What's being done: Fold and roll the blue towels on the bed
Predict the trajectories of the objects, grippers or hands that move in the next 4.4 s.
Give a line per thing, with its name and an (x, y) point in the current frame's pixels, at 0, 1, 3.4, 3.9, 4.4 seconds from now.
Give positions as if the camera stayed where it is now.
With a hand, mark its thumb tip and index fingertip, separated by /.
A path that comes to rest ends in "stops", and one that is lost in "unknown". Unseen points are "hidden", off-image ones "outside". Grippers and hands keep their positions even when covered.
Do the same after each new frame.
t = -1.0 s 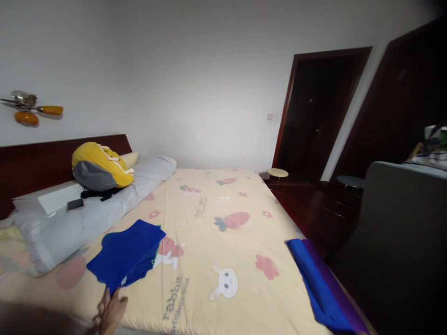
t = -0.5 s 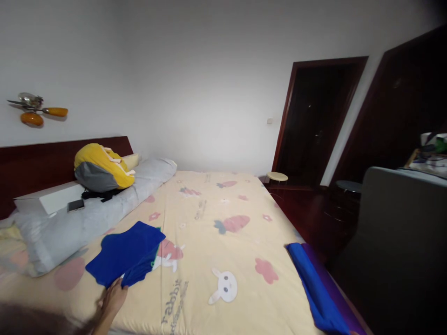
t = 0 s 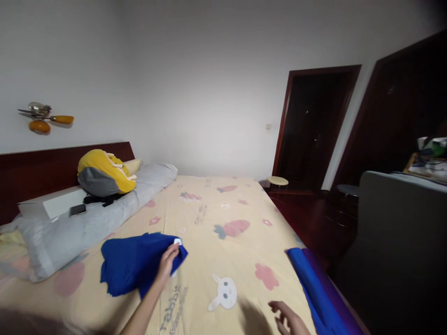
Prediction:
blue towel with white tag: (155, 257) (216, 286) (223, 281) (221, 283) (221, 285)
left hand: (178, 248)/(181, 245) (235, 306)/(229, 297) (155, 292)/(153, 298) (152, 301)/(141, 308) (159, 288)/(161, 278)
right hand: (275, 316)/(266, 304) (231, 313)/(231, 318) (306, 328)/(290, 309) unknown

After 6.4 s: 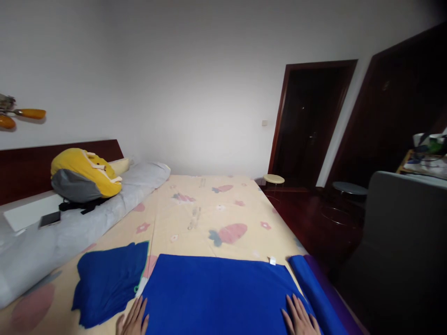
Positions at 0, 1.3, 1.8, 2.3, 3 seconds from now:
right hand: (284, 317)/(282, 300) (251, 284)/(253, 269) unknown

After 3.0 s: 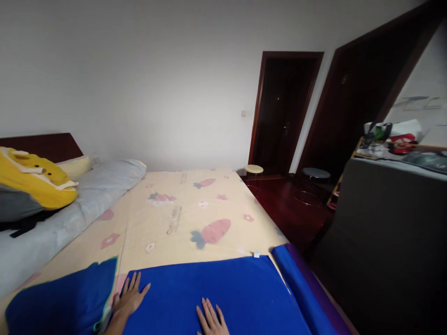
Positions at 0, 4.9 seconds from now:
blue towel with white tag: (206, 298) (220, 275)
left hand: (145, 284)/(137, 273) (174, 235)/(173, 234)
right hand: (197, 330)/(196, 307) (279, 274)/(272, 262)

